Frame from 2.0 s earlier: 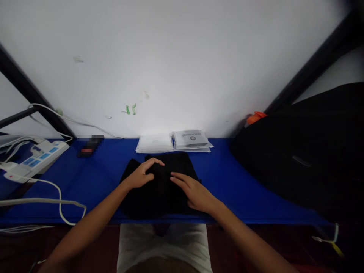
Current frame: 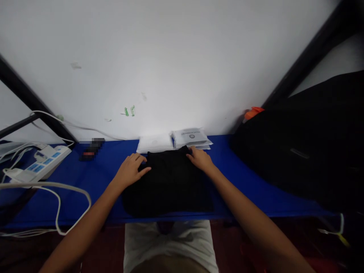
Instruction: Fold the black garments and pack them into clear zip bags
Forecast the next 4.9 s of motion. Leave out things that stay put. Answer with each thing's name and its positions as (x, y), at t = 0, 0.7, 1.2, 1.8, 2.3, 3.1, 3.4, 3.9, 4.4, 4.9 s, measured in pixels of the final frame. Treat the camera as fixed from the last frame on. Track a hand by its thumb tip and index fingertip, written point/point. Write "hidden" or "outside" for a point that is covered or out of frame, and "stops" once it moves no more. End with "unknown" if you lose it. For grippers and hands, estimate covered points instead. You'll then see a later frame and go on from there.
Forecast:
black garment: (166, 182) (163, 182) (163, 186) (167, 196) stops
clear zip bag with logo: (190, 136) (190, 136) (190, 136) (190, 136) (190, 136) (184, 138) (166, 173) (167, 170) (156, 171) (168, 171)
left hand: (149, 166)/(146, 161) (131, 163)/(134, 158) (142, 176)/(140, 177) (157, 195)/(150, 172) (157, 199)/(151, 176) (158, 189)/(144, 168) (158, 185)/(161, 184) (159, 179)/(162, 180) (175, 186)/(178, 187) (139, 182)/(145, 185)
right hand: (188, 154)/(189, 150) (178, 168)/(182, 167) (182, 173)/(184, 173) (171, 187)/(172, 175) (180, 185)/(178, 171) (192, 147)/(184, 137) (181, 185)/(173, 176) (194, 186)/(186, 181) (186, 189)/(178, 191) (203, 182)/(194, 183)

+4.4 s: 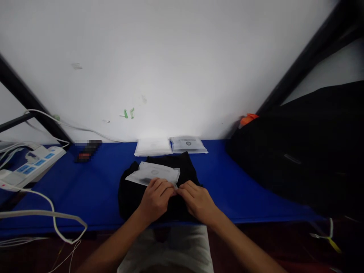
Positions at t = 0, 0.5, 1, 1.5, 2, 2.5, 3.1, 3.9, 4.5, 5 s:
black garment: hidden (168, 178) (170, 192) (166, 191) (165, 199) (172, 185) (166, 188) (169, 188) (165, 187) (162, 188)
clear zip bag with logo: (155, 174) (167, 175) (168, 177) (167, 174) (163, 146) (153, 145) stops
left hand: (173, 190)/(177, 191) (137, 186)/(143, 188) (161, 187)/(163, 187) (158, 184)/(166, 178) (149, 149)/(157, 144) (178, 196)/(179, 166) (143, 181)/(143, 173) (152, 181)/(152, 180) (142, 172)/(142, 162) (129, 161)/(129, 164)
right hand: (184, 193)/(176, 195) (201, 186)/(192, 186) (181, 204)/(171, 200) (171, 189)/(162, 181) (180, 200)/(167, 197) (190, 188)/(171, 176) (200, 181)/(186, 181) (194, 184)/(187, 177) (186, 154)/(185, 153) (173, 175)/(173, 171)

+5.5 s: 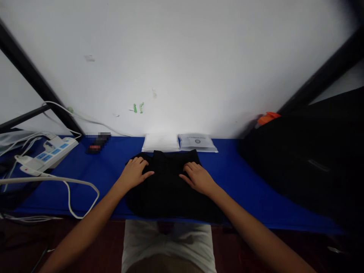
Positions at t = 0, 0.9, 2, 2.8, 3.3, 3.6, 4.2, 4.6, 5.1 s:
left hand: (152, 171)/(149, 166) (134, 183)/(136, 190) (162, 196)/(154, 173) (169, 166)/(169, 158) stops
right hand: (180, 175)/(183, 173) (203, 197)/(200, 201) (176, 195)/(183, 176) (179, 161)/(180, 156) (181, 159)/(181, 156) (181, 159)/(181, 156) (181, 159)/(181, 157) (181, 159)/(181, 157) (180, 163)/(179, 158)

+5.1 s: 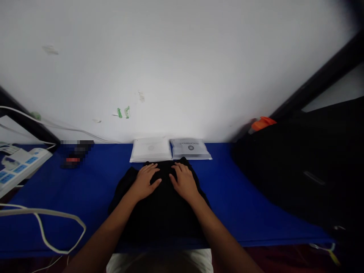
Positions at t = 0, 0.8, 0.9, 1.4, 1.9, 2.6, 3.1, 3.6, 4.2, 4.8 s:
black garment: hidden hidden hidden hidden hidden (170, 200) (162, 199) (169, 225) (173, 202) (160, 199)
clear zip bag with logo: (191, 148) (190, 146) (193, 145) (157, 184) (152, 185) (166, 188) (165, 182) (163, 169) (153, 148) (153, 148)
left hand: (160, 179)/(161, 170) (167, 216)/(166, 190) (165, 212)/(164, 188) (155, 197)/(161, 194) (174, 201)/(181, 205) (152, 202)/(155, 199) (151, 197)/(159, 184) (145, 166)/(151, 157) (178, 211)/(177, 170) (152, 196)/(153, 172)
right hand: (172, 173)/(171, 167) (198, 156)/(195, 148) (201, 154)/(199, 147) (175, 199)/(166, 193) (183, 202)/(174, 202) (197, 201)/(189, 203) (167, 195)/(161, 187) (181, 241)/(166, 225) (185, 203)/(166, 196) (170, 202)/(166, 184)

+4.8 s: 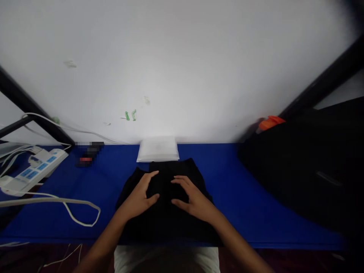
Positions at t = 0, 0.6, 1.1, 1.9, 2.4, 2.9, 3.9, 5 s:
left hand: (157, 195)/(159, 172) (138, 186)/(139, 186) (143, 188)/(153, 177) (135, 164)/(130, 157) (142, 199)/(143, 197) (155, 194)/(146, 176) (155, 164)/(150, 159) (162, 198)/(155, 176)
right hand: (175, 201)/(171, 183) (201, 196)/(190, 195) (199, 184)/(193, 183) (179, 186)/(181, 180) (203, 196)/(199, 197) (189, 203)/(184, 194) (193, 165)/(196, 159) (174, 188)/(179, 174)

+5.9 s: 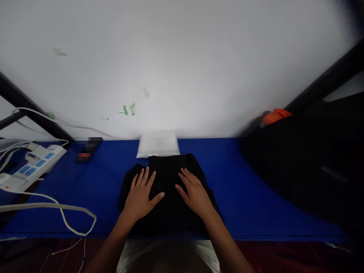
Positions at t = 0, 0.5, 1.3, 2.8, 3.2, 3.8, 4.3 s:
left hand: (162, 193)/(155, 172) (156, 199)/(155, 182) (142, 224)/(150, 220) (151, 166)/(153, 165) (140, 182)/(141, 175) (132, 192)/(131, 190) (131, 194)/(128, 188)
right hand: (177, 184)/(176, 173) (180, 194)/(180, 179) (201, 224)/(186, 206) (197, 162)/(193, 160) (206, 196)/(204, 193) (195, 192)/(192, 188) (201, 190)/(200, 182)

